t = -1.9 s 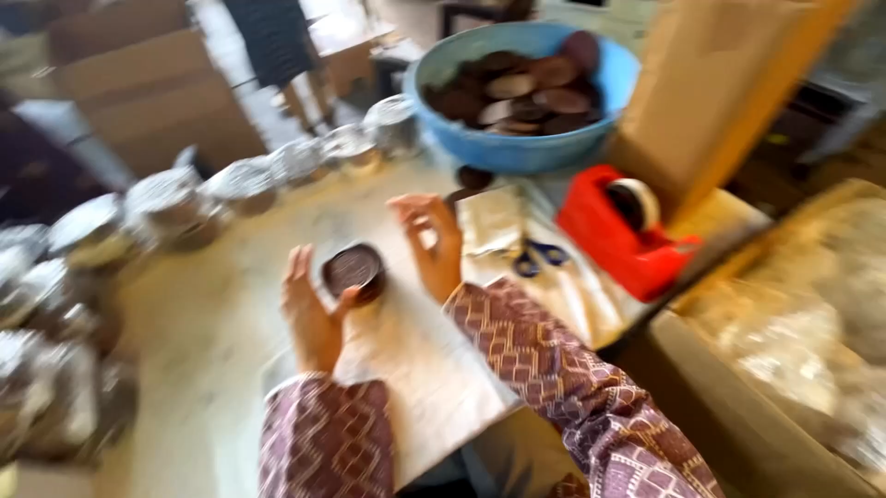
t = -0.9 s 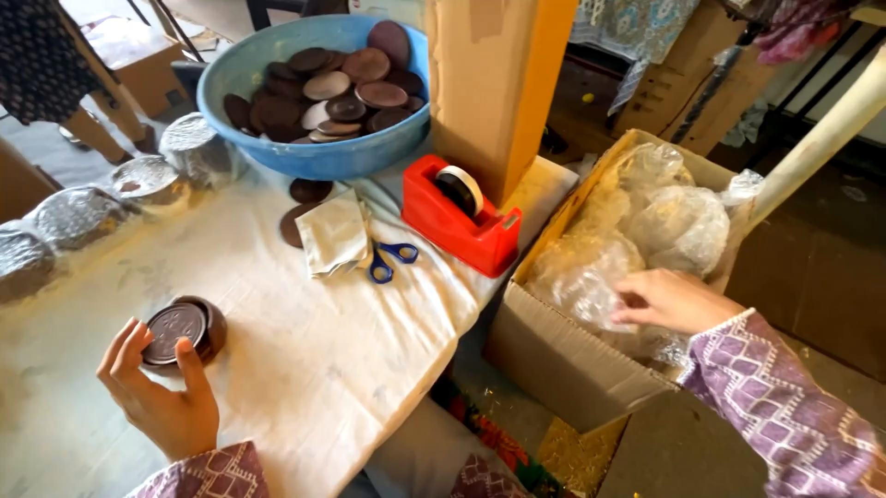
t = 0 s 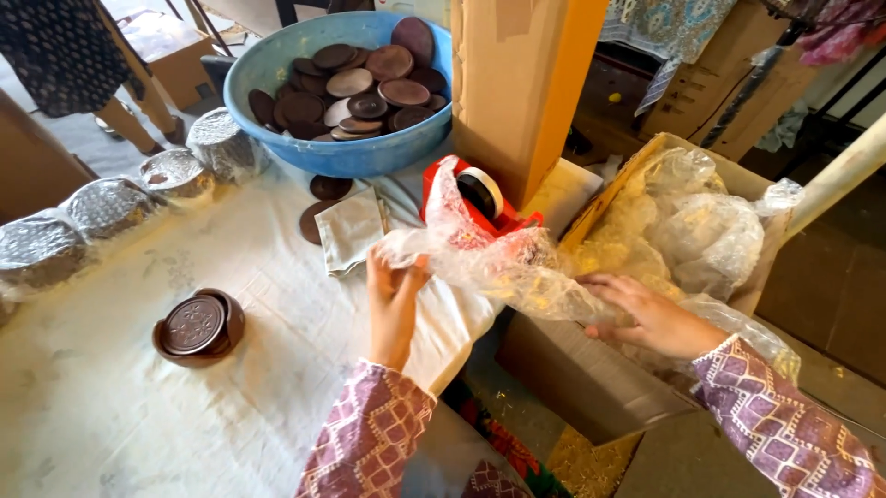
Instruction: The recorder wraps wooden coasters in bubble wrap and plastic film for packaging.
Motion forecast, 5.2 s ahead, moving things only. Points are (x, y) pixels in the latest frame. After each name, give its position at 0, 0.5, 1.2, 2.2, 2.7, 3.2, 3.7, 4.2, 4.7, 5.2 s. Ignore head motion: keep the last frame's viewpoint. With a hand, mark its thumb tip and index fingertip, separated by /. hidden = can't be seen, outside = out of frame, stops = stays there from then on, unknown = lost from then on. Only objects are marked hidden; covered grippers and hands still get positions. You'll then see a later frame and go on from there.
clear bubble wrap sheet: (496, 263) (459, 257) (320, 360) (273, 361) (269, 367) (257, 367) (246, 359) (264, 359) (268, 358) (260, 354)
left hand: (419, 259)/(405, 238) (368, 261)/(369, 241) (204, 300)/(207, 278) (133, 347)/(147, 343) (187, 334)/(159, 340) (143, 333)/(115, 337) (121, 343)/(103, 328) (147, 334)/(89, 324) (150, 344)/(145, 357) (131, 343)/(122, 344)
right hand: (594, 334)/(584, 282) (626, 308)/(599, 306) (639, 286)/(617, 245) (266, 257)/(275, 243) (270, 252)/(270, 242) (270, 274)/(252, 226) (264, 281)/(257, 217) (284, 267)/(263, 220) (289, 263)/(269, 252) (272, 259)/(256, 226)

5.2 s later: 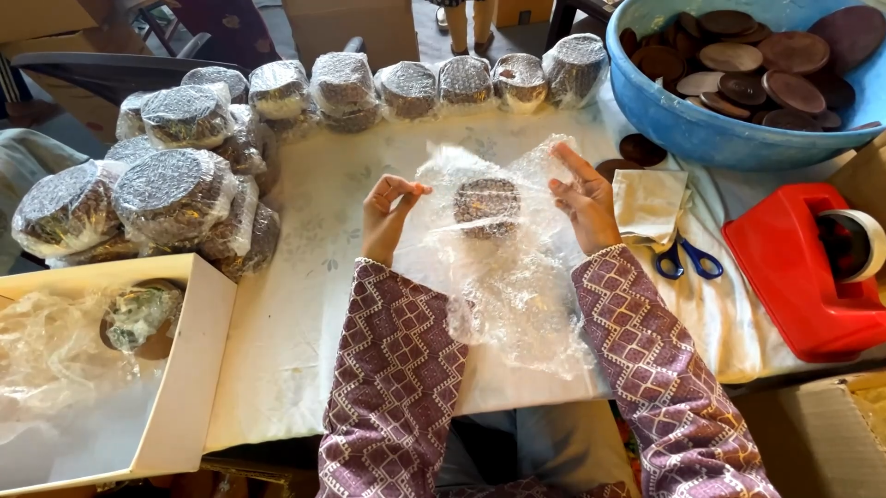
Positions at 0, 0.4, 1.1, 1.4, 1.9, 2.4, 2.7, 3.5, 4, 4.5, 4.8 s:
clear bubble wrap sheet: (504, 257) (501, 269) (499, 253) (500, 254) (505, 262) (500, 270) (500, 267) (499, 277) (505, 279) (516, 184) (501, 193)
left hand: (418, 191)/(414, 188) (443, 202)/(435, 195) (445, 206)/(431, 154) (444, 204)/(424, 153) (451, 206)/(433, 152) (455, 214)/(445, 161) (452, 203)/(428, 171) (451, 196)/(406, 163) (448, 194)/(433, 175) (420, 225)/(415, 199) (377, 201)/(367, 193)
right hand: (551, 185)/(557, 150) (543, 189)/(539, 161) (548, 183)/(578, 132) (544, 186)/(578, 133) (589, 131)/(616, 106) (471, 158)/(464, 161) (476, 143)/(472, 142) (452, 153)/(449, 163) (460, 192)/(462, 184) (653, 33)/(652, 48) (609, 128)/(613, 127)

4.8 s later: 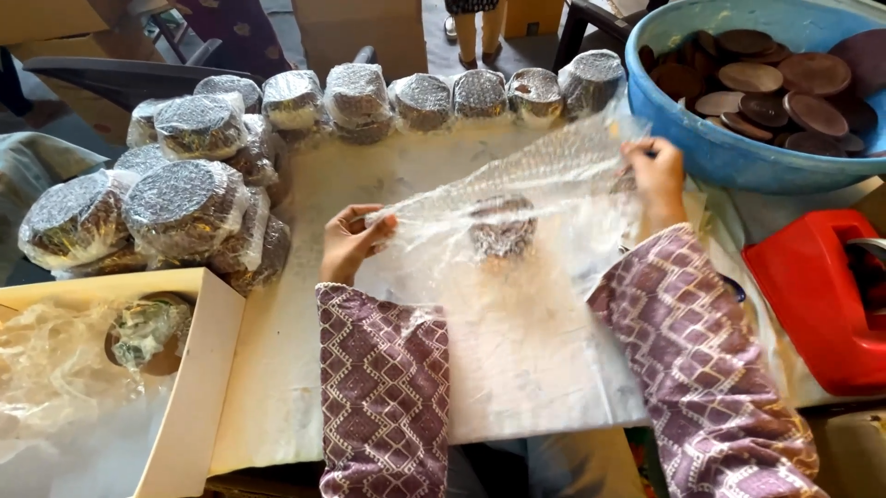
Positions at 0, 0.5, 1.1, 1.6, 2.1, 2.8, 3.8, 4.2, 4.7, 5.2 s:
clear bubble wrap sheet: (515, 210) (496, 237) (487, 235) (485, 237) (482, 241) (482, 237) (477, 236) (474, 238) (459, 233) (450, 223)
left hand: (391, 218)/(380, 208) (410, 217)/(408, 213) (423, 226)/(394, 190) (415, 207)/(411, 201) (418, 209)/(407, 181) (397, 197)/(384, 189) (389, 195)/(379, 182) (352, 202)/(372, 201) (376, 198)/(344, 189) (342, 214)/(336, 216)
right hand: (624, 146)/(628, 145) (422, 222)/(419, 197) (429, 180)/(439, 187) (423, 203)/(427, 192) (430, 213)/(423, 199) (421, 198)/(417, 195) (413, 208)/(419, 214) (416, 210)/(416, 211) (488, 202)/(484, 193) (506, 238)/(507, 185)

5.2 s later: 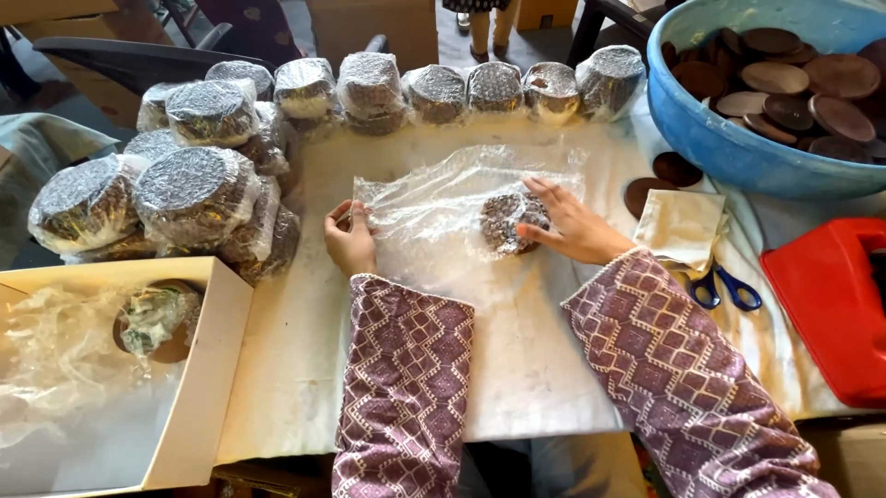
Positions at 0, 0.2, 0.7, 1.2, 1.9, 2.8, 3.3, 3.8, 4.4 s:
wooden coaster set in round holder: (514, 223) (514, 223) (514, 223) (514, 223) (516, 223) (660, 159) (551, 196) stops
clear bubble wrap sheet: (468, 214) (467, 213) (478, 216) (486, 210) (486, 210) (486, 210) (486, 210) (494, 208) (493, 204)
left hand: (355, 202)/(349, 204) (349, 216)/(326, 207) (511, 288)/(473, 190) (489, 239)/(463, 190) (494, 236)/(472, 191) (537, 278)/(529, 228) (536, 278)/(541, 256) (515, 245)/(511, 241) (534, 261)/(530, 241)
right hand: (523, 233)/(526, 179) (542, 264)/(543, 195) (573, 207)/(565, 194) (552, 238)/(579, 230) (485, 257)/(508, 200) (611, 182)/(663, 137) (524, 226)/(547, 176) (526, 224)/(553, 179) (527, 224)/(554, 178)

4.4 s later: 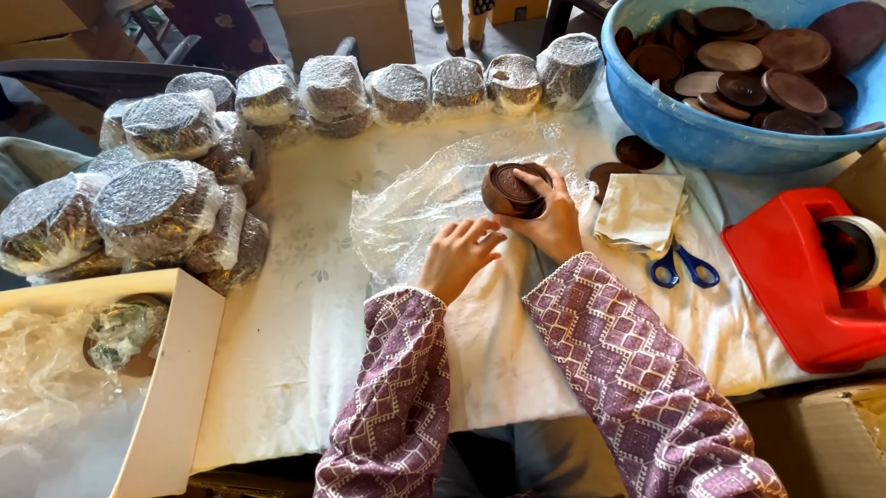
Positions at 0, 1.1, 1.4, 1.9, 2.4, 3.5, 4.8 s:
wooden coaster set in round holder: (516, 191) (517, 193) (515, 192) (517, 194) (503, 206) (483, 221) (457, 204)
clear bubble wrap sheet: (460, 201) (457, 201) (453, 205) (451, 216) (448, 214) (448, 214) (473, 217)
left hand: (505, 255)/(499, 235) (477, 218)/(481, 220) (474, 220)/(479, 224) (486, 273)/(484, 278) (484, 246)/(483, 193) (473, 227)/(472, 215) (450, 213)/(453, 212)
right hand: (495, 218)/(518, 170) (496, 219)/(519, 172) (494, 221)/(517, 173) (494, 225)/(517, 173) (489, 242)/(499, 186) (500, 219)/(496, 183) (501, 203)/(503, 203)

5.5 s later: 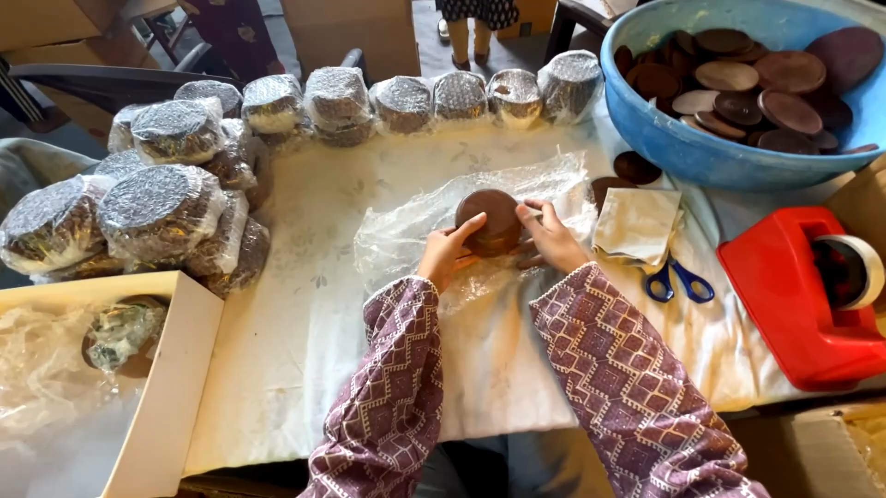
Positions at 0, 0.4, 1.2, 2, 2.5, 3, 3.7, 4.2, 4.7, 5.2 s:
left hand: (476, 216)/(476, 227) (478, 217)/(471, 229) (446, 292)/(407, 237) (362, 214)/(338, 211) (360, 218)/(341, 206) (354, 213)/(352, 217) (340, 210)/(338, 211) (338, 213)/(343, 215) (339, 209)/(326, 200) (339, 205)/(338, 213)
right hand: (521, 207)/(526, 203) (509, 219)/(519, 214) (547, 217)/(561, 182) (586, 174)/(593, 169) (380, 223)/(370, 178) (362, 198)/(367, 193) (357, 208)/(363, 201) (360, 202)/(371, 199) (351, 205)/(355, 197) (350, 192)/(358, 191)

